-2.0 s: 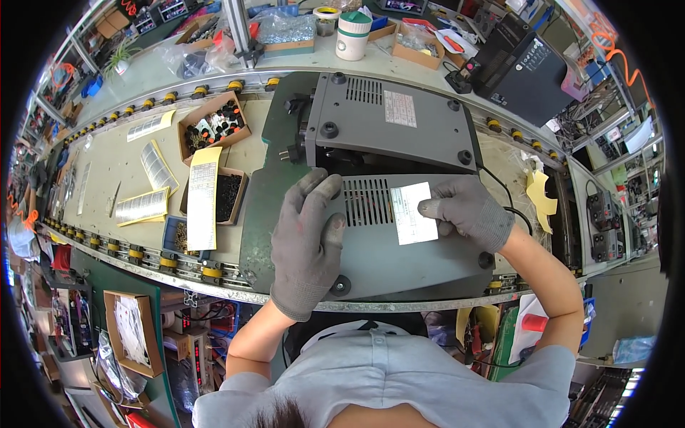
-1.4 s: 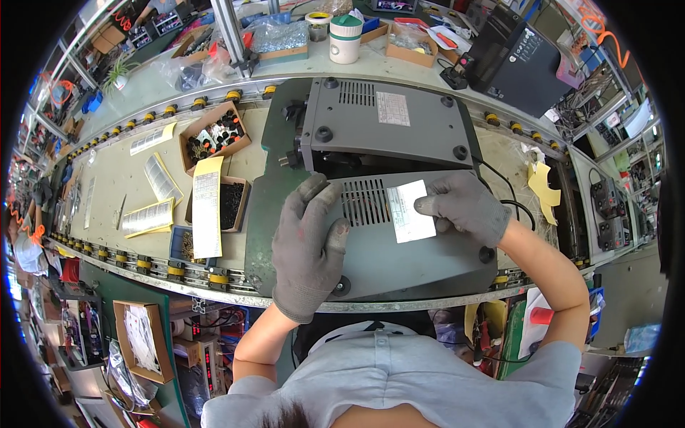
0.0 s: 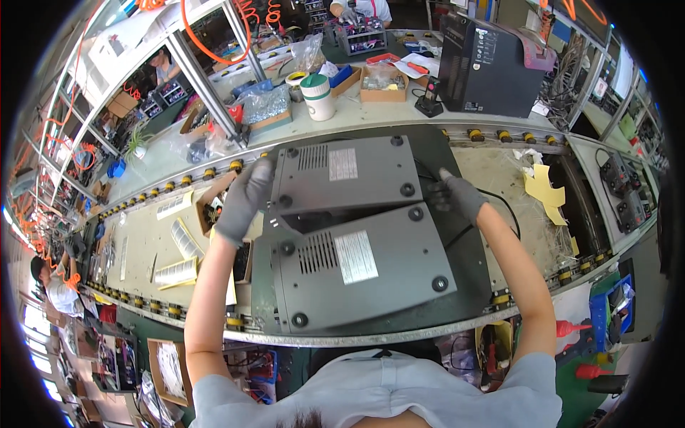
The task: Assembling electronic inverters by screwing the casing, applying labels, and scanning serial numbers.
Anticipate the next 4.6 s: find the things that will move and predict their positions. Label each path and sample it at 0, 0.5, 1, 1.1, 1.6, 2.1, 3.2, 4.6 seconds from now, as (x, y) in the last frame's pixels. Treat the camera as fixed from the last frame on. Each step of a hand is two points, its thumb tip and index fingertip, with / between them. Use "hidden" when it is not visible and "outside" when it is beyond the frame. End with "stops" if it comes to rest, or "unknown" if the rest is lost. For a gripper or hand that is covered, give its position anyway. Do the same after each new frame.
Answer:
gray inverter unit: (362, 265) (362, 265) (362, 265) (362, 265) (362, 265) (362, 265) (370, 249) (371, 246)
gray inverter unit: (345, 177) (351, 149) (353, 175) (353, 176) (355, 182) (360, 166) stops
left hand: (277, 175)/(286, 171) (279, 141)/(303, 152) (286, 173)/(291, 158) (288, 176)/(293, 158) (274, 150)/(298, 145) (256, 227)/(270, 239) (276, 285)/(269, 258) (159, 360)/(157, 359)
right hand: (440, 169)/(431, 187) (430, 129)/(412, 135) (455, 140)/(441, 146) (452, 144)/(438, 150) (431, 125)/(408, 129) (451, 201)/(449, 215) (490, 248)/(480, 245) (424, 208)/(434, 189)

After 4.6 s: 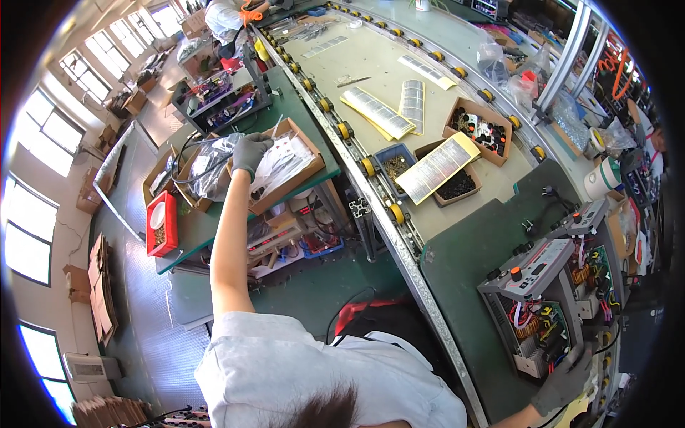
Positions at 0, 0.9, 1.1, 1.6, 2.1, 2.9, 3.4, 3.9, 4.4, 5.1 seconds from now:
white cable tie: hidden (489, 220) (522, 259) (532, 272) (530, 302) (525, 340) (562, 318) (555, 320) (527, 312) (528, 317)
white cable tie: hidden (486, 190) (520, 228) (528, 259) (533, 298) (533, 347) hidden hidden hidden hidden
left hand: (270, 143)/(268, 141) (489, 196)/(493, 189) (523, 237)/(524, 232) (538, 284)/(535, 275) (487, 352)/(522, 347) (483, 325)/(503, 314) (505, 301)/(507, 305) (516, 310)/(511, 314) (502, 320)/(514, 314) (523, 323)/(524, 310)
right hand: (580, 349)/(590, 346) (480, 314)/(498, 290) (504, 323)/(509, 299) (515, 321)/(502, 314) (499, 358)/(506, 352) (542, 367)/(547, 356) (572, 329)/(574, 323) (564, 324)/(564, 321) (532, 319)/(536, 311) (545, 321)/(544, 308)

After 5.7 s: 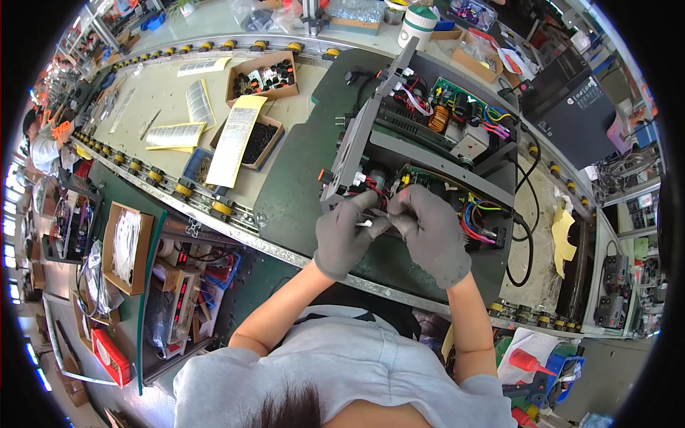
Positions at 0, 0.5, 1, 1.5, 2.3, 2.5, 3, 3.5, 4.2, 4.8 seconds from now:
gray inverter unit: (449, 113) (449, 113) (449, 113) (437, 95) stops
white cable tie: (377, 214) (369, 232) stops
white cable tie: hidden hidden (471, 86) (445, 71) (423, 78) (426, 82) hidden hidden (418, 84) hidden
left hand: (387, 220)/(374, 199) (370, 225)/(369, 190) (352, 120)/(335, 69) (377, 84)/(366, 69) (396, 96)/(398, 105) (399, 98)/(398, 104) (424, 90)/(425, 87) (407, 84)/(403, 71) (414, 86)/(411, 76) (419, 90)/(413, 76)
right hand: (399, 216)/(403, 209) (432, 229)/(432, 209) (542, 105)/(534, 93) (467, 62)/(466, 61) (445, 65)/(441, 69) (442, 73)/(439, 76) (441, 86)/(436, 78) (430, 76)/(419, 64) (432, 77)/(422, 70) (431, 84)/(423, 73)

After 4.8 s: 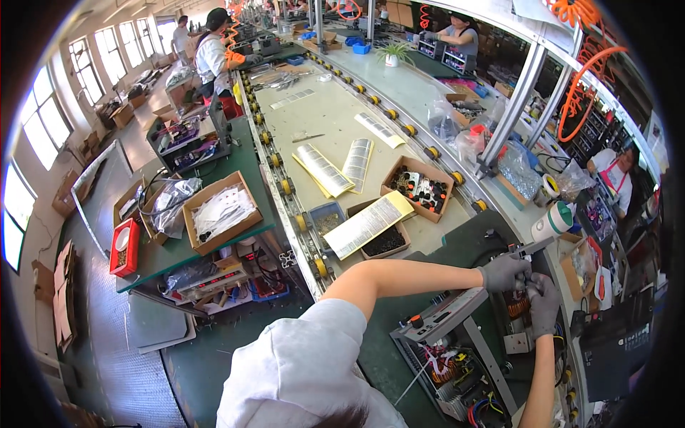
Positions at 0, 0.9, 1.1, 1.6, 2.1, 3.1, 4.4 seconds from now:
orange-handled cutting pliers: hidden hidden hidden outside hidden (575, 342) (473, 369)
left hand: (521, 290)/(525, 275) (547, 310)/(554, 299) (514, 380)/(529, 379) (515, 369)/(524, 366) (520, 381)/(532, 378) (530, 269)/(543, 264) (407, 348)/(430, 353)
right hand: (532, 290)/(534, 277) outside outside outside unknown

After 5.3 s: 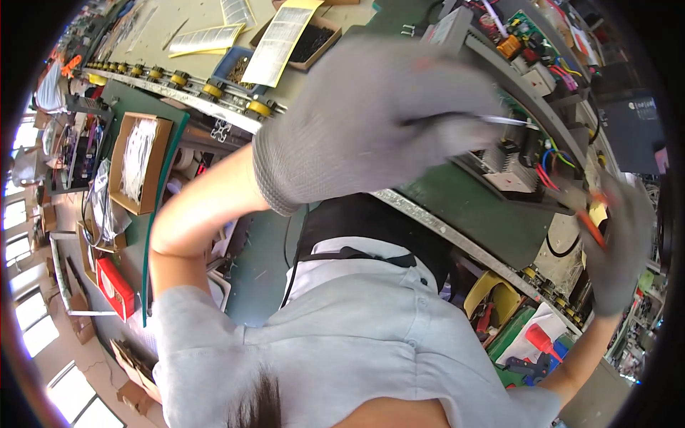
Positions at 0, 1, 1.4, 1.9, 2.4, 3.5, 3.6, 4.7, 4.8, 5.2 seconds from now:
gray inverter unit: (508, 134) (501, 135) (495, 134) (438, 84) (416, 67) (407, 57) stops
orange-handled cutting pliers: (583, 214) (501, 380) (483, 399) (483, 399) (483, 399) (483, 399) (483, 399) hidden hidden hidden
strip of barcode labels: hidden hidden hidden (525, 203) (498, 203) (581, 230) (580, 230) (599, 159) (608, 143) (594, 75)
dark green work pallet: hidden (455, 119) (460, 120) (443, 97) (424, 67) stops
left hand: (466, 146)/(475, 126) (583, 169)/(583, 144) (565, 175)/(565, 144) (538, 118)/(500, 78) (515, 89)/(480, 65) (548, 224)/(553, 210) (548, 224)/(553, 210) (581, 152)/(584, 101) (582, 119)/(587, 71) (575, 77)/(568, 69)
right hand: (589, 217)/(602, 178) (523, 404)/(528, 409) (546, 277)/(550, 274) (517, 249)/(517, 247) (505, 170)/(504, 171) (570, 222)/(563, 235) (569, 222)/(562, 236) (614, 158)/(616, 150) (607, 135)/(617, 118) (591, 88)/(587, 79)

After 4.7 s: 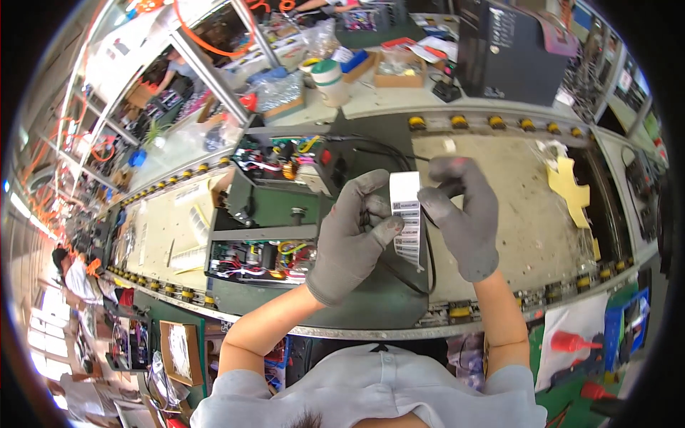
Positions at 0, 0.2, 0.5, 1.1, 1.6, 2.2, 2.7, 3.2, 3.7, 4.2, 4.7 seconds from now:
strip of barcode labels: (406, 217) (386, 206) (363, 147) (382, 126) (362, 142) (364, 141) (357, 190) (351, 220) (345, 225) (344, 223) (377, 221)
left hand: (398, 223)/(379, 175) (376, 201)/(356, 152) (363, 161)/(358, 160) (323, 109)/(318, 100) (323, 127)/(329, 121) (324, 125)/(328, 119) (340, 185)/(333, 185) (319, 214)/(314, 198) (317, 243)/(313, 212) (314, 238)/(310, 208) (362, 245)/(333, 191)
right hand: (424, 194)/(435, 173) (396, 190)/(401, 155) (378, 153)/(376, 145) (363, 108)/(358, 110) (335, 126)/(334, 131) (340, 124)/(342, 129) (344, 172)/(337, 170) (339, 211)/(337, 213) (326, 220)/(324, 224) (324, 215)/(321, 218) (364, 210)/(368, 203)

